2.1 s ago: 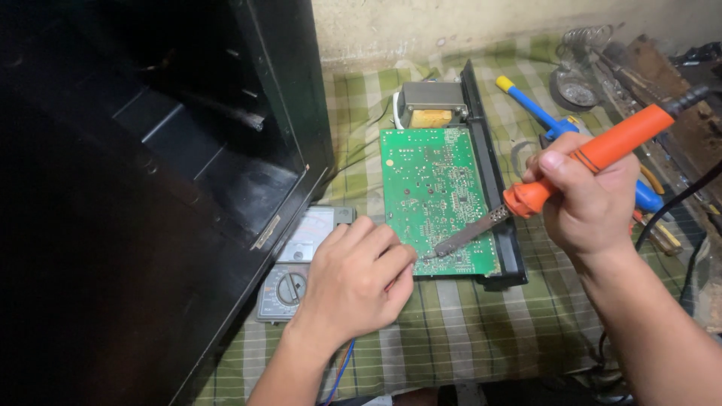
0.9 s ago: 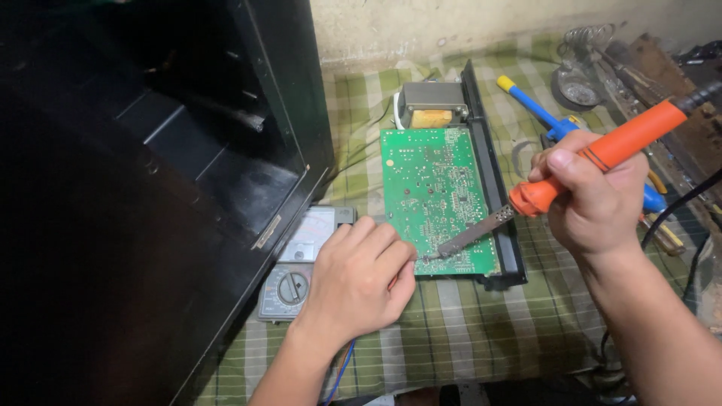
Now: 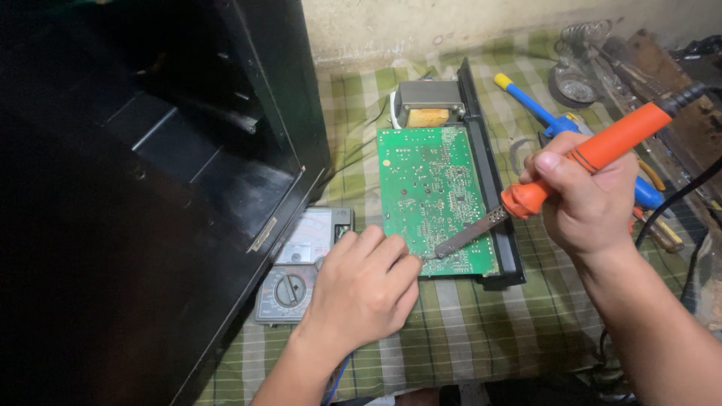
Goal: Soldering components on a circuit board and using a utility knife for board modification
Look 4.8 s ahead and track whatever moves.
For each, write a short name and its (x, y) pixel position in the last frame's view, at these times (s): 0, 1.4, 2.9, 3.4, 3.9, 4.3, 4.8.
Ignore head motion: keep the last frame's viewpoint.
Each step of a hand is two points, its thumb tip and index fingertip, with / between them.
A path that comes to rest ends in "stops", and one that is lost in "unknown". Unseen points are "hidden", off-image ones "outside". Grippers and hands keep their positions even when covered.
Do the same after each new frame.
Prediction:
orange soldering iron: (579, 162) outside (643, 64) stops
orange and black utility knife: (641, 214) (641, 214) (641, 214) (641, 214) (679, 210) (692, 211) (663, 218)
blue desoldering pump with yellow tip: (570, 134) (570, 134) (548, 153) (498, 134) stops
right hand: (544, 158)/(538, 175) outside (612, 171)/(599, 152) (615, 208)/(627, 198) (662, 215)/(679, 200) (683, 209)/(711, 192) (607, 208)/(607, 205)

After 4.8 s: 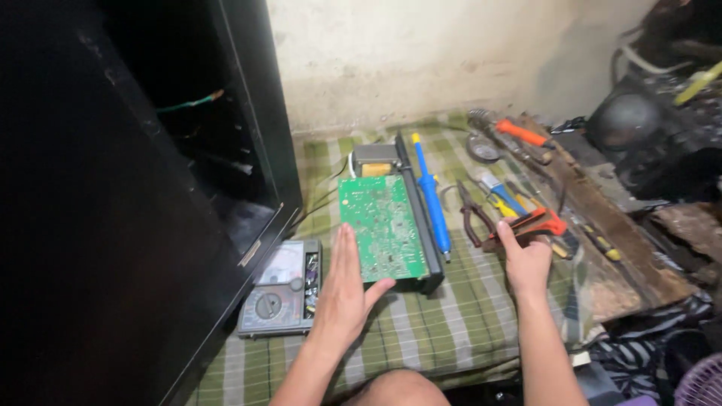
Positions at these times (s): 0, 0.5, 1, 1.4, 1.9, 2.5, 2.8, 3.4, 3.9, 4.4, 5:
orange and black utility knife: (530, 224) (549, 262) (468, 287) (459, 286) (456, 284) (460, 280) (462, 277) (457, 282) (463, 265) (452, 240) (449, 240)
left hand: (393, 281)/(350, 230) (418, 277)/(366, 230) (408, 275)/(361, 227) stops
right hand: (503, 225)/(504, 224) (498, 223)/(501, 215) (413, 272)/(410, 256) (407, 274)/(407, 261) (406, 273)/(406, 261) (410, 271)/(408, 259) (411, 269)/(410, 256) (406, 275)/(403, 261) (415, 267)/(408, 248) (408, 262)/(406, 258) (407, 265)/(404, 260)

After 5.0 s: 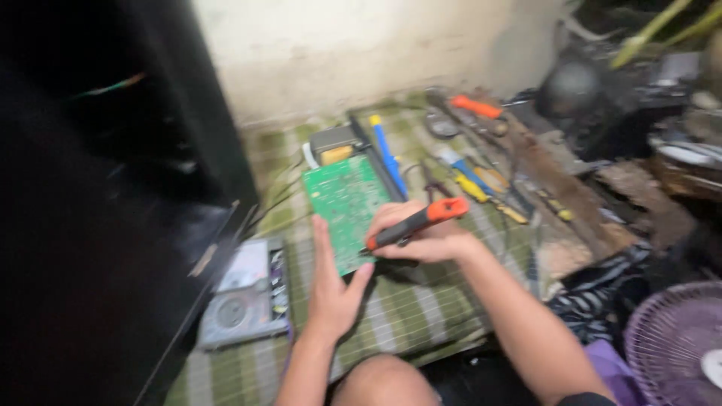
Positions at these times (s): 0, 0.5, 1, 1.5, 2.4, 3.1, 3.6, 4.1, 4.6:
green circuit board assembly with black panel: (351, 208) (352, 204) (351, 206) (352, 207) (350, 207) (352, 208) (354, 200) (350, 197) (350, 179)
orange and black utility knife: (413, 224) (411, 226) (417, 225) (418, 226) (424, 226) (416, 218) (415, 240) (418, 248) (410, 229)
left hand: (367, 264)/(322, 223) (366, 263)/(324, 223) (370, 266)/(322, 220) (369, 265)/(322, 220) (370, 265)/(322, 219) (369, 266)/(322, 219) (370, 258)/(326, 210) (365, 252)/(319, 207) (361, 227)/(316, 184)
right hand: (373, 255)/(370, 249) (372, 250)/(369, 247) (374, 250)/(374, 250) (373, 250)/(373, 252) (374, 247)/(371, 246) (371, 248)/(364, 241) (370, 244)/(364, 240) (374, 238)/(369, 234) (369, 217)/(365, 211)

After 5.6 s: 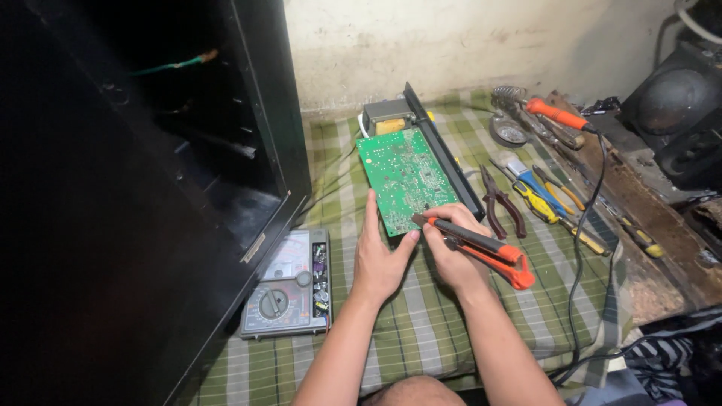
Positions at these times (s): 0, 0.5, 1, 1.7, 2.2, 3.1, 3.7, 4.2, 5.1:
green circuit board assembly with black panel: (410, 177) (411, 178) (412, 178) (411, 178) (411, 178) (411, 178) (413, 179) (415, 177) (369, 176)
orange and black utility knife: (477, 245) (475, 245) (477, 246) (480, 248) (484, 246) (477, 249) (542, 280) (512, 204) (526, 212)
left hand: (416, 237)/(370, 192) (416, 237)/(370, 191) (417, 236)/(370, 190) (416, 235)/(368, 192) (417, 238)/(367, 192) (416, 237)/(367, 193) (418, 237)/(368, 195) (415, 230)/(372, 199) (327, 219)/(332, 209)
right hand: (429, 221)/(425, 217) (430, 222)/(425, 218) (428, 223)/(423, 221) (430, 224)/(428, 219) (434, 222)/(432, 217) (430, 225)/(427, 221) (483, 224)/(484, 211) (513, 230)/(530, 211) (436, 232)/(430, 204)

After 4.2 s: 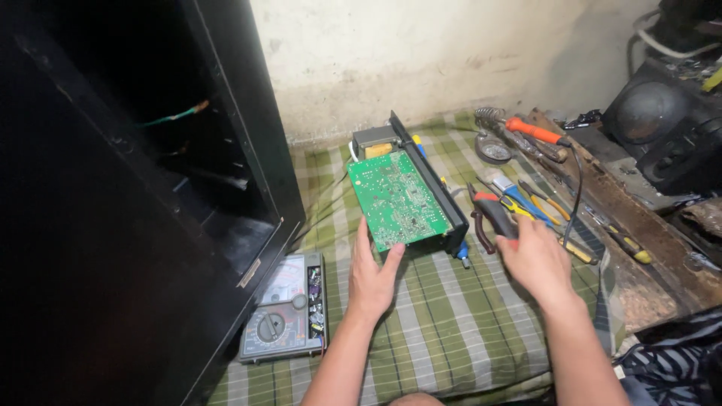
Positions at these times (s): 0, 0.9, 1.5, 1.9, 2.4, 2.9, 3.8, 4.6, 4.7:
green circuit board assembly with black panel: (399, 196) (359, 198) (360, 199) (365, 208) (359, 209) (361, 221) (357, 204) (359, 215) (364, 215)
left hand: (402, 246)/(362, 220) (321, 240)/(326, 232) (382, 246)/(332, 252) (386, 253)/(315, 251) (441, 207)/(418, 187) (407, 194)/(406, 187) (375, 157)/(369, 166) (410, 164)/(397, 162) (424, 175)/(405, 170)
right hand: (499, 242)/(515, 222) (424, 247)/(416, 221) (399, 137)/(395, 138) (400, 163)/(408, 134) (398, 149)/(411, 140) (421, 132)/(407, 132) (421, 131)/(402, 132) (411, 181)/(417, 173) (418, 181)/(421, 177)

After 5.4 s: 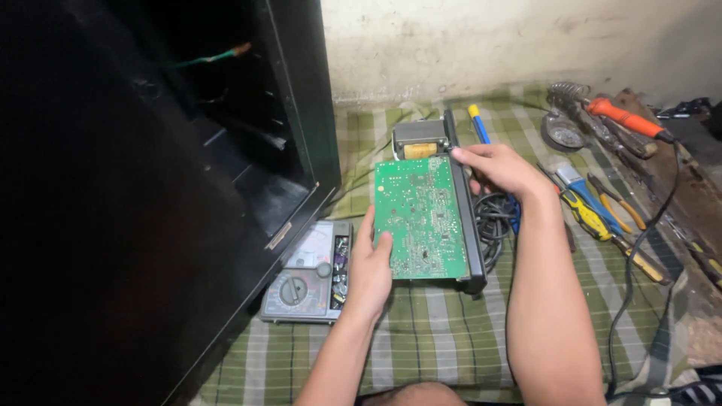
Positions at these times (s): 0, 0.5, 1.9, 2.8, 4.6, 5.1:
green circuit board assembly with black panel: (423, 214) (431, 218) (431, 219) (431, 217) (432, 219) (422, 237)
left hand: (385, 235)/(369, 209) (398, 247)/(380, 219) (388, 240)/(378, 221) (390, 241)/(380, 222) (394, 239)/(381, 223) (405, 299)/(386, 253)
right hand: (454, 155)/(452, 161) (454, 154)/(463, 168) (456, 152)/(450, 153) (456, 151)/(450, 152) (652, 125)/(621, 119) unknown

